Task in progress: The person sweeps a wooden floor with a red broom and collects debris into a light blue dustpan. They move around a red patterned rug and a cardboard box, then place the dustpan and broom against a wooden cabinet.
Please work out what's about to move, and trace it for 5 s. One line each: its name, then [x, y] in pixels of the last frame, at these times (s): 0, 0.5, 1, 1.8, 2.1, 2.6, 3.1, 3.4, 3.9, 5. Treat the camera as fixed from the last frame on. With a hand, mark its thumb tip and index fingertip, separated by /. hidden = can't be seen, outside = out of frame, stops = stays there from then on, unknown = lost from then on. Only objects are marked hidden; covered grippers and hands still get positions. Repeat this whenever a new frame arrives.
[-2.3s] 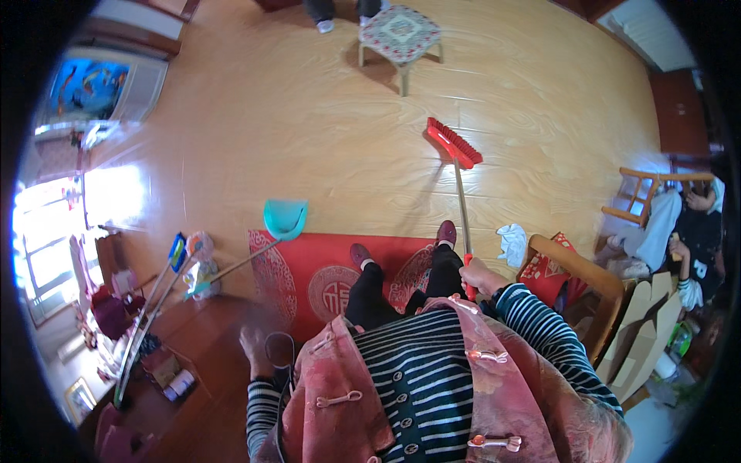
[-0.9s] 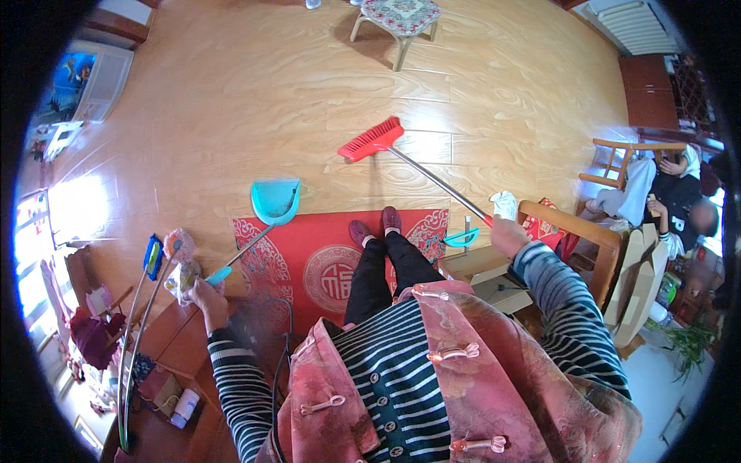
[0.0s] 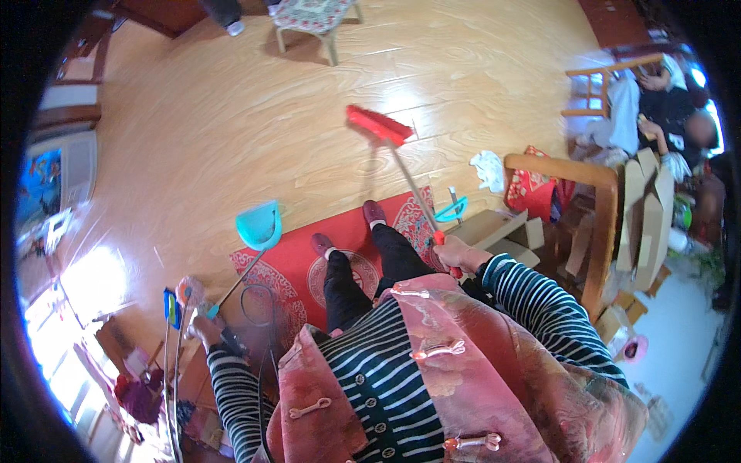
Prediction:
red broom with metal handle: [396, 156] [466, 169] [384, 198] [374, 188] [340, 168] [285, 144] [346, 153] [389, 147] [365, 159] [318, 214]
light blue long-handled dustpan: [259, 229] [261, 232] [263, 231] [273, 224] [270, 220] [262, 222] [270, 219] [274, 217] [283, 210] [281, 215]
left hand: [213, 313]/[206, 317] [208, 317]/[206, 321] [200, 310]/[198, 312] [188, 297]/[174, 291] [197, 291]/[179, 284] [189, 283]/[189, 280] [209, 248]/[215, 250] [235, 235]/[245, 248] [230, 225]/[241, 237] [221, 239]/[233, 249]
right hand: [436, 250]/[439, 257] [458, 247]/[459, 258] [415, 290]/[420, 295] [389, 275]/[393, 281] [406, 267]/[412, 268] [366, 193]/[360, 177] [455, 223]/[450, 202] [433, 227]/[435, 214] [443, 255]/[446, 236] [424, 289]/[422, 280]

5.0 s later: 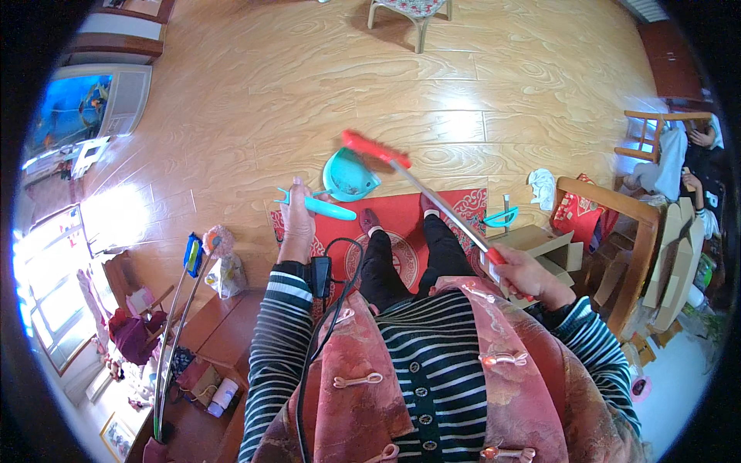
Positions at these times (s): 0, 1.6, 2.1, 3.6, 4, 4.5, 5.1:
red broom with metal handle: [408, 176] [399, 170] [306, 219] [290, 190] [332, 157] [272, 242] [269, 176]
light blue long-handled dustpan: [347, 178] [276, 216] [276, 218] [268, 217] [243, 245] [241, 253] [231, 264]
left hand: [295, 177]/[305, 192] [226, 246]/[238, 254] [230, 248]/[240, 255] [233, 257]/[241, 263] [226, 280]/[234, 284] [227, 281]/[234, 285] [234, 286]/[240, 284]
right hand: [496, 270]/[493, 262] [434, 251]/[436, 244] [388, 279]/[385, 270] [390, 268]/[398, 269] [382, 222]/[388, 228] [365, 279]/[372, 273] [343, 207]/[349, 205]

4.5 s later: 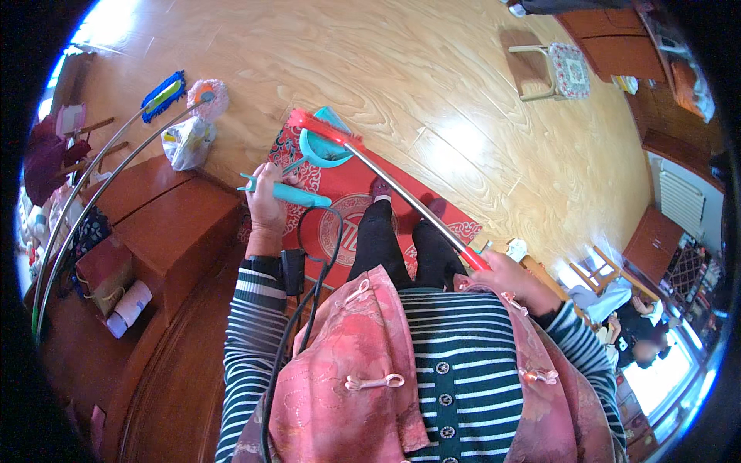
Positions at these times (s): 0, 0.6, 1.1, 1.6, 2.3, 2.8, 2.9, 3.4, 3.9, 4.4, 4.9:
red broom with metal handle: [364, 159] [424, 97] [409, 64] [371, 27] [265, 24] [242, 13] [238, 11] [220, 58] [232, 133] [334, 86] [320, 144]
light blue long-handled dustpan: [324, 144] [293, 146] [287, 146] [305, 135] [278, 142] [277, 115] [273, 112] [305, 120] [357, 153] [394, 184] [407, 181]
left hand: [269, 164]/[276, 175] [273, 176]/[281, 178] [267, 173]/[275, 178] [270, 193]/[278, 191] [278, 186]/[280, 185] [299, 200]/[298, 196] [306, 204]/[312, 204] [408, 208]/[411, 207] [452, 226]/[455, 224] [459, 231]/[462, 226] [451, 222]/[461, 216]
right hand: [476, 269]/[479, 266] [493, 197]/[498, 198] [518, 139]/[524, 145] [475, 31]/[486, 32] outside outside outside outside [272, 45]/[264, 58] outside [374, 57]/[362, 64]

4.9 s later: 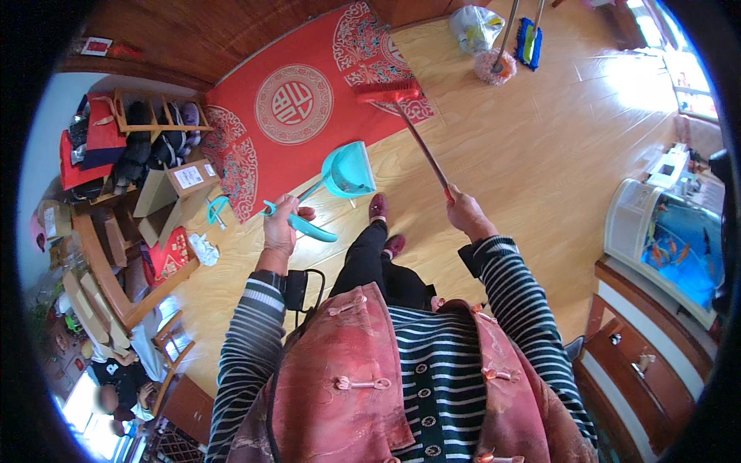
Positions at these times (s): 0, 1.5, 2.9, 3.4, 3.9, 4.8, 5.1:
red broom with metal handle: [408, 120] [348, 232] [348, 240] [327, 247] [311, 263] [305, 249] [413, 204]
light blue long-handled dustpan: [346, 172] [299, 225] [257, 257] [247, 270] [242, 272] [248, 266] [254, 266]
left hand: [291, 197]/[292, 208] [255, 210]/[258, 215] [208, 270]/[215, 281] [208, 290]/[215, 298] [206, 301]/[214, 308] [205, 310]/[213, 316] [205, 308]/[213, 315]
right hand: [452, 203]/[450, 191] [398, 313]/[396, 300] [405, 334]/[407, 319] [368, 318]/[371, 317] [383, 342]/[384, 328] [372, 328]/[379, 308] [418, 262]/[418, 267]

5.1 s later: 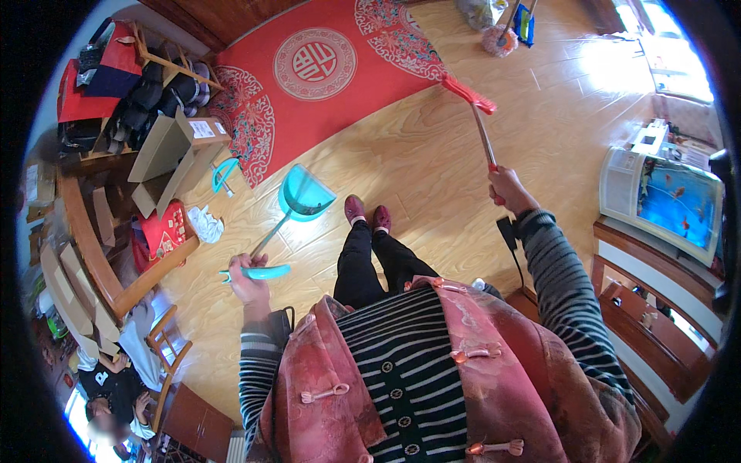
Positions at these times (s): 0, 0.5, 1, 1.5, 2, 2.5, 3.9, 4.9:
red broom with metal handle: [478, 120] [394, 171] [446, 112] [344, 176] [271, 165] [258, 217] [248, 249] [249, 255]
light blue long-handled dustpan: [303, 196] [317, 201] [310, 203] [271, 225] [216, 260] [204, 271] [198, 275] [202, 284]
left hand: [233, 256]/[243, 266] [240, 245]/[250, 256] [244, 247]/[253, 256] [237, 265]/[242, 271] [192, 308]/[200, 311] [189, 312]/[193, 314] [190, 293]/[196, 301] [183, 314]/[189, 317]
right hand: [486, 177]/[486, 182] [449, 251]/[447, 243] [475, 187]/[471, 185] [398, 254]/[397, 248] [347, 238]/[344, 215] [343, 282]/[341, 259] [324, 303]/[322, 290] [348, 320]/[344, 305]

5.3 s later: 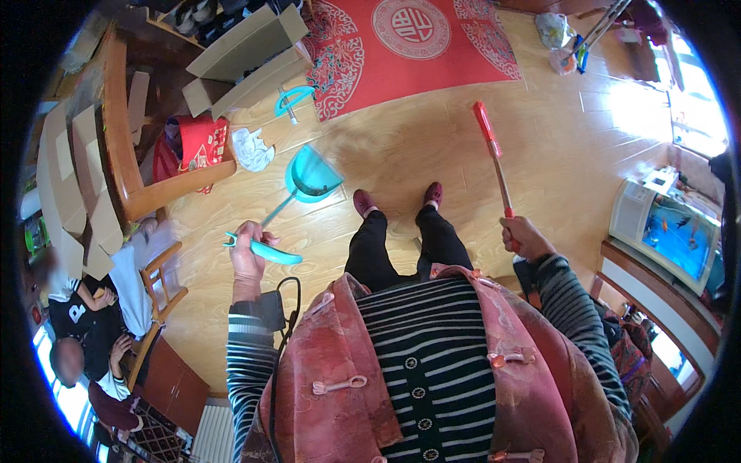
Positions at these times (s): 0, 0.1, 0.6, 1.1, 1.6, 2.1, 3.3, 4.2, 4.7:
red broom with metal handle: [496, 160] [481, 172] [354, 184] [375, 168] [392, 127] [518, 135] outside outside [420, 44]
light blue long-handled dustpan: [310, 176] [313, 175] [311, 178] [297, 180] [296, 183] [320, 174] [375, 80] [354, 75] [361, 79]
left hand: [249, 223]/[252, 236] [252, 222]/[255, 235] [263, 222]/[265, 233] [261, 228]/[265, 238] [258, 231]/[261, 239] [242, 232]/[250, 245] [283, 165]/[305, 173] [292, 176]/[309, 174] [295, 174]/[313, 180]
right hand: [500, 220]/[504, 229] [485, 229]/[492, 235] [456, 260]/[463, 266] [430, 246]/[434, 248] [482, 225]/[484, 226] [539, 192]/[544, 197] [475, 26]/[473, 27] [423, 28]/[418, 23] [535, 94]/[522, 78]

